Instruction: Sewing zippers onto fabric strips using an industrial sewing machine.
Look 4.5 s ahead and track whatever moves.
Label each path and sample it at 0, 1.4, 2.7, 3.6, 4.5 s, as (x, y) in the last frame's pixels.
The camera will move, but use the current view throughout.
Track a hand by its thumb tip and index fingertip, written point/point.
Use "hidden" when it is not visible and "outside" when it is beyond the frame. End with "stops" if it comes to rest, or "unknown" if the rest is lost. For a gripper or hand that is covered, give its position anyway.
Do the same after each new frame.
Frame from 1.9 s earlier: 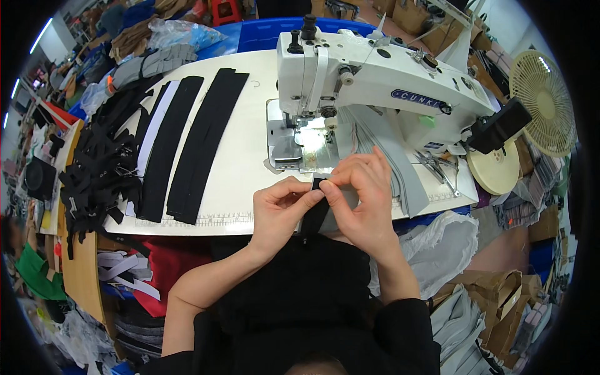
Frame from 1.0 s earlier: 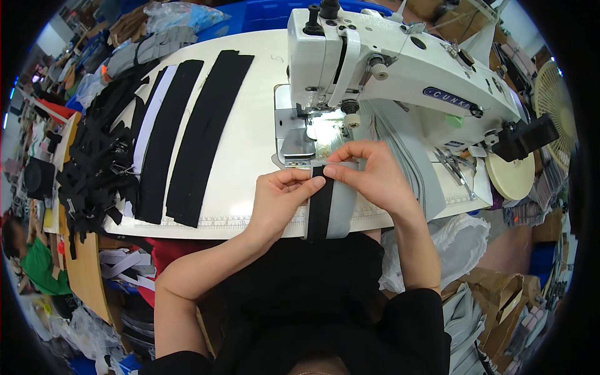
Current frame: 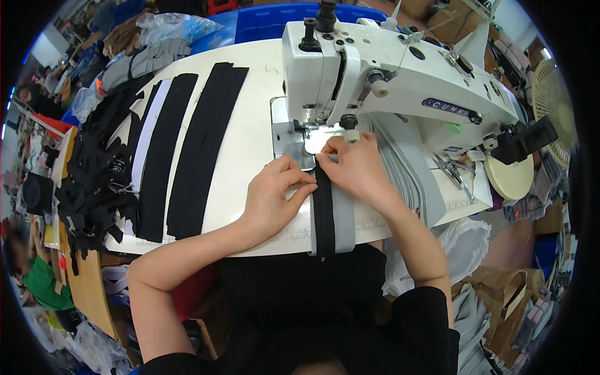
black zipper: (323, 208) (325, 203) (320, 149) stops
gray fabric strip: (343, 211) (344, 209) (340, 180) stops
black fabric strip: (202, 148) (202, 148) (214, 149) (259, 171) (319, 204)
left hand: (310, 189)/(309, 182) (287, 118)/(302, 107) (225, 150)/(214, 150) (264, 170)/(262, 156) (307, 187)/(309, 190)
right hand: (320, 160)/(327, 157) (320, 140)/(328, 139) (331, 184)/(343, 158) (260, 215)/(267, 208) (317, 213)/(330, 195)

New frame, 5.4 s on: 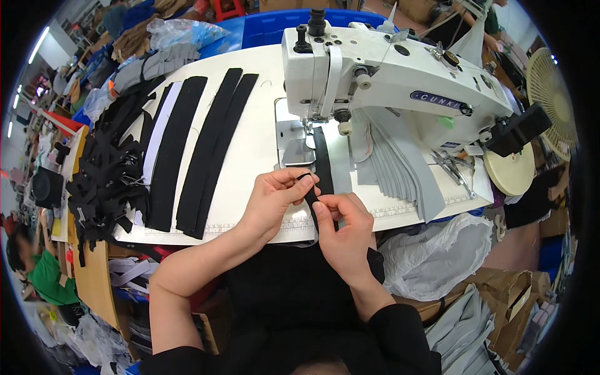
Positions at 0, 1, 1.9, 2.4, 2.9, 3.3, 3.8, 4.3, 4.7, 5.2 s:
left hand: (309, 179)/(316, 179) (298, 171)/(309, 152) (299, 180)/(305, 157) (295, 169)/(302, 150) (299, 146)/(294, 137) (299, 146)/(294, 137) (298, 138)/(294, 131) (299, 137)/(295, 131) (299, 137)/(296, 133) (296, 156)/(300, 150)
right hand: (317, 204)/(320, 201) (311, 171)/(323, 161) (318, 162)/(331, 165) (315, 160)/(326, 164) (313, 167)/(325, 166) (310, 164)/(325, 165) (307, 159)/(323, 165) (305, 159)/(324, 166) (306, 158)/(324, 165) (304, 160)/(318, 165)

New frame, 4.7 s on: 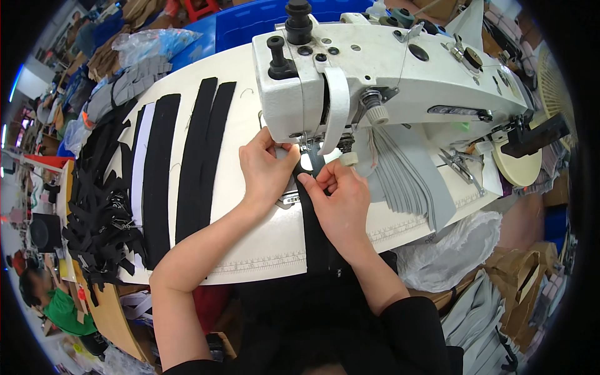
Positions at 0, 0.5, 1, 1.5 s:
left hand: (291, 150)/(287, 145) (290, 175)/(294, 167) (292, 179)/(296, 174) (297, 189)/(303, 177)
right hand: (302, 177)/(324, 183) (300, 180)/(316, 185) (312, 182)/(327, 188) (315, 191)/(320, 184)

